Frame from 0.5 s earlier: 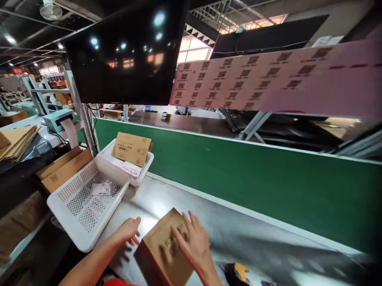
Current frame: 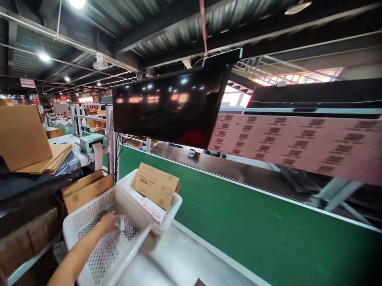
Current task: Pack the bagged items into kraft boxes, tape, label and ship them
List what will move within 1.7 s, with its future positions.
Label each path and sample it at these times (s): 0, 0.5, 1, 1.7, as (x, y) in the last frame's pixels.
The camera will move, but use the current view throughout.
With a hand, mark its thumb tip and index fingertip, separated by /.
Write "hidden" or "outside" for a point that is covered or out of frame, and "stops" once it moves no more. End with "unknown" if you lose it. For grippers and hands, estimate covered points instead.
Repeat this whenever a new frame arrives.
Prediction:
small kraft box: (200, 283) outside outside outside
shipping label: (121, 224) (150, 260) outside outside
left hand: (119, 230)/(120, 221) (151, 248)/(150, 247) outside outside

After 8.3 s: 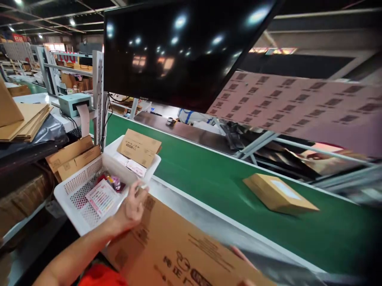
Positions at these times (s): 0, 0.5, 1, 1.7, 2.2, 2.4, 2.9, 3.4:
yellow tape dispenser: hidden hidden outside outside outside (241, 284) (195, 269) (192, 266)
printed kraft box: (179, 253) (200, 283) (179, 268) (165, 254) (172, 260) (176, 264) (175, 266) (173, 271)
left hand: (144, 205)/(151, 189) (185, 232)/(178, 211) (166, 210)/(167, 208) (150, 234)/(159, 227) (155, 237)/(161, 232) (155, 238)/(160, 234) (165, 233)/(168, 239) (160, 226)/(159, 235)

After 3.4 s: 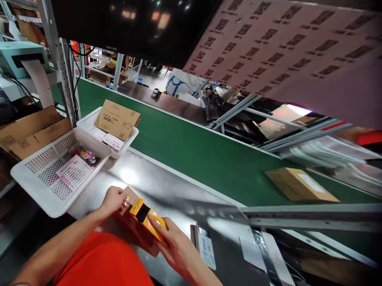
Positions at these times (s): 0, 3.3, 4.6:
yellow tape dispenser: (147, 218) (177, 224) (177, 224)
printed kraft box: (134, 222) (130, 212) (133, 211)
flat pink and white packet: (75, 172) (75, 173) (124, 214)
left hand: (126, 191)/(124, 198) (68, 169)/(68, 162) (122, 208)/(121, 202)
right hand: (157, 238)/(147, 215) (155, 217)/(162, 215) unknown

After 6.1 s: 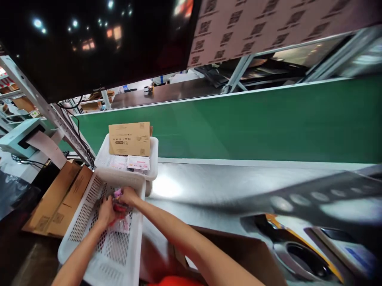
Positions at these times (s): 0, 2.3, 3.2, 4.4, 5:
yellow tape dispenser: (295, 249) (295, 249) (295, 249) (279, 269) (258, 278)
printed kraft box: (227, 256) (215, 265) (201, 256) (236, 272) (228, 272)
clear bag of colorful items: (118, 202) (226, 262) hidden hidden hidden
small bag of red items: hidden (124, 197) (215, 265) hidden hidden
left hand: (119, 214)/(113, 202) (120, 198)/(122, 199) outside/(203, 268) (213, 268)/(214, 244) unknown
right hand: (119, 200)/(121, 198) (257, 275)/(258, 249) outside/(228, 267) outside/(289, 263) outside/(260, 275)

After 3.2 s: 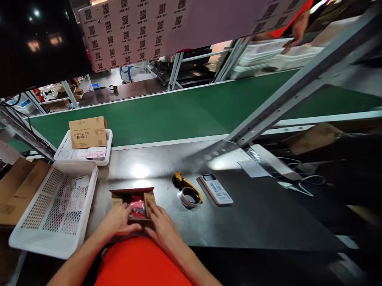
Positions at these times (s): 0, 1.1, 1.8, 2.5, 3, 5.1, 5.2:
yellow tape dispenser: (187, 191) (169, 200) (159, 208) (163, 210) (165, 215) (212, 226) (220, 232)
printed kraft box: (133, 207) (151, 210) (146, 211) stops
left hand: (139, 221)/(131, 213) (138, 211)/(140, 196) unknown
right hand: (149, 224)/(146, 208) (181, 210)/(169, 193) (173, 216)/(155, 204) (176, 218)/(159, 207) (183, 220)/(163, 215) (223, 235)/(204, 223) (236, 242)/(216, 229)

